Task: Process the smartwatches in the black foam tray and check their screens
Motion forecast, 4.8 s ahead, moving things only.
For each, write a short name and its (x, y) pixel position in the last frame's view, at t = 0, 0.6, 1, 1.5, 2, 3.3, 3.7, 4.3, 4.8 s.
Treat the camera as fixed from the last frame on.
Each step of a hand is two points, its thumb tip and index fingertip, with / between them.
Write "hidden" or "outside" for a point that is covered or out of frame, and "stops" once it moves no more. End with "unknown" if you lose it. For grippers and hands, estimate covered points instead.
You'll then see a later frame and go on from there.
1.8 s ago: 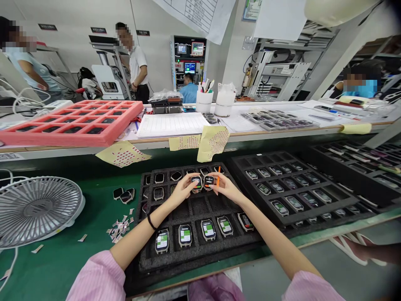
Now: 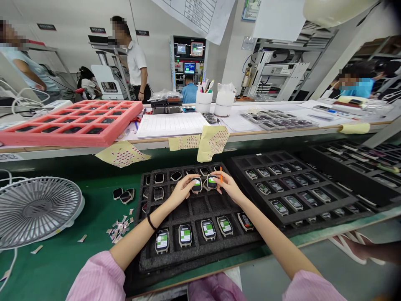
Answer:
left hand: (198, 181)/(200, 177) (196, 180)/(200, 178) (200, 185)/(199, 174) (199, 183)/(200, 179) (200, 184)/(199, 180) (196, 178)/(197, 179) (198, 182)/(199, 173) (199, 183)/(199, 172) (194, 192)/(195, 177)

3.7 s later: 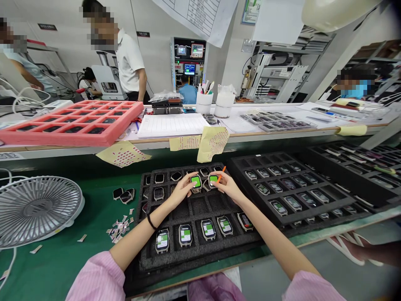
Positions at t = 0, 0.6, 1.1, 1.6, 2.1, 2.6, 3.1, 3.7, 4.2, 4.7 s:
orange plastic stick: (221, 176) (222, 176) (220, 176) (199, 189) (199, 194) (198, 197) (249, 226) (249, 224) (249, 222) (240, 223)
silver square smartwatch: (196, 182) (196, 181) (191, 185) (184, 201) (185, 206) (186, 208) (186, 215) (186, 214) (187, 211) (186, 208)
silver square smartwatch: (214, 181) (214, 180) (211, 183) (187, 198) (189, 206) (191, 209) (190, 215) (191, 214) (193, 211) (191, 209)
left hand: (198, 182)/(199, 174) (199, 183)/(199, 173) (194, 192)/(196, 177) (187, 202)/(193, 188) (194, 210)/(195, 194) (195, 213)/(197, 197) (199, 225)/(198, 201) (199, 222)/(197, 200) (198, 219)/(197, 199) (198, 217)/(196, 197)
right hand: (211, 182)/(210, 176) (213, 180)/(211, 174) (209, 184)/(208, 178) (191, 194)/(186, 184) (193, 207)/(187, 193) (189, 212)/(184, 194) (260, 222)/(225, 226) unknown

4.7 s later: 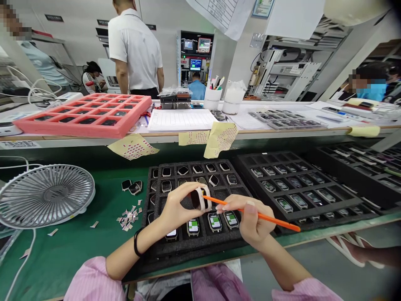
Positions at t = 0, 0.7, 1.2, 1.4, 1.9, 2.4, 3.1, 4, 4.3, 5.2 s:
orange plastic stick: (252, 213) (218, 197) (227, 195) (230, 195) (208, 204) (234, 200) (196, 219) (207, 207) (210, 203) (212, 204)
silver square smartwatch: (199, 198) (195, 197) (193, 196) (174, 201) (167, 205) (167, 205) (167, 205) (167, 205) (167, 205) hidden
silver square smartwatch: (207, 197) (199, 199) (209, 198) (210, 197) (197, 204) (115, 201) (115, 204) stops
silver square smartwatch: (171, 233) (171, 233) (171, 233) (171, 233) (171, 233) (171, 233) (172, 233) (172, 232) (170, 223) (178, 214)
silver square smartwatch: (193, 226) (193, 226) (193, 226) (193, 226) (193, 226) (193, 226) (188, 230) (196, 214) (199, 208) (200, 211)
left hand: (208, 208)/(206, 189) (204, 209)/(204, 187) (196, 206)/(197, 186) (178, 207)/(180, 192) (194, 218)/(201, 198) (125, 201)/(119, 191) (175, 243)/(175, 225) (175, 244)/(178, 223) (173, 233)/(178, 213) (183, 209)/(185, 199)
right hand: (242, 205)/(221, 211) (204, 201)/(217, 203) (214, 196)/(227, 204) (215, 195)/(229, 205) (195, 207)/(208, 215) (222, 201)/(227, 211) (190, 218)/(188, 227) (199, 207)/(194, 205) (199, 210)/(197, 201) (203, 203)/(198, 203)

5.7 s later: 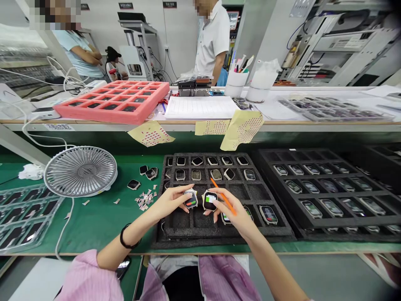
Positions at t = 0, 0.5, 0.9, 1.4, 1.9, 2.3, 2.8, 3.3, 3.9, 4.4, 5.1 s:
left hand: (195, 196)/(196, 185) (192, 194)/(195, 186) (183, 216)/(196, 186) (194, 211)/(195, 187) (197, 196)/(197, 183) (192, 192)/(195, 182) (191, 191)/(195, 183) (191, 191)/(196, 183) (194, 196)/(197, 186) (192, 192)/(197, 192) (192, 190)/(197, 191)

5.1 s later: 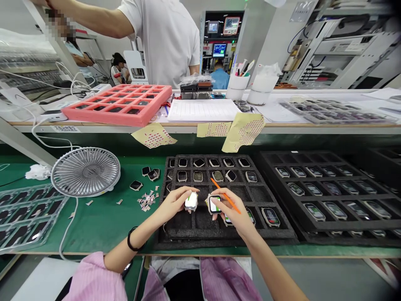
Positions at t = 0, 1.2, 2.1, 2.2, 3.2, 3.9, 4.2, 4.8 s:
silver square smartwatch: (191, 201) (192, 196) (193, 195) (193, 195) (192, 193) (191, 191) (192, 193) (202, 202)
silver square smartwatch: (215, 204) (212, 200) (213, 198) (214, 198) (213, 198) (214, 196) (213, 196) (210, 197)
left hand: (194, 191)/(199, 192) (196, 195)/(199, 185) (198, 194)/(200, 183) (198, 194)/(200, 183) (197, 196)/(198, 180) (192, 190)/(194, 177) (199, 203)/(197, 178) (203, 205)/(212, 192)
right hand: (211, 199)/(212, 197) (210, 204)/(210, 192) (217, 194)/(211, 190) (217, 195)/(211, 190) (214, 199)/(211, 189) (215, 196)/(212, 188) (215, 194)/(211, 186) (210, 203)/(206, 187)

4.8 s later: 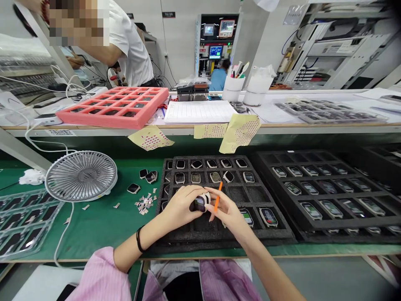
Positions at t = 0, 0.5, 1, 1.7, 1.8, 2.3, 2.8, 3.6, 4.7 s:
orange plastic stick: (217, 200) (213, 201) (214, 201) (251, 212) (252, 212) (254, 222) (255, 218) (226, 206) (230, 190)
silver square smartwatch: (199, 204) (201, 210) (203, 211) (201, 207) (200, 207) (202, 210) (204, 210) (197, 204) (200, 195)
silver square smartwatch: (207, 199) (209, 208) (211, 207) (208, 207) (208, 207) (209, 208) (212, 209) (207, 200) (216, 195)
left hand: (201, 207)/(209, 194) (205, 214)/(214, 198) (205, 214)/(215, 199) (207, 218)/(210, 198) (207, 219)/(210, 198) (204, 218)/(211, 199) (207, 219)/(213, 199) (210, 209)/(212, 188) (203, 199)/(203, 190)
right hand: (207, 205)/(203, 188) (209, 211)/(202, 198) (206, 215)/(202, 198) (254, 211)/(232, 212) (254, 210)/(233, 214) (247, 214)/(230, 218) (241, 211)/(224, 218) (207, 205)/(222, 209) (220, 190)/(228, 193)

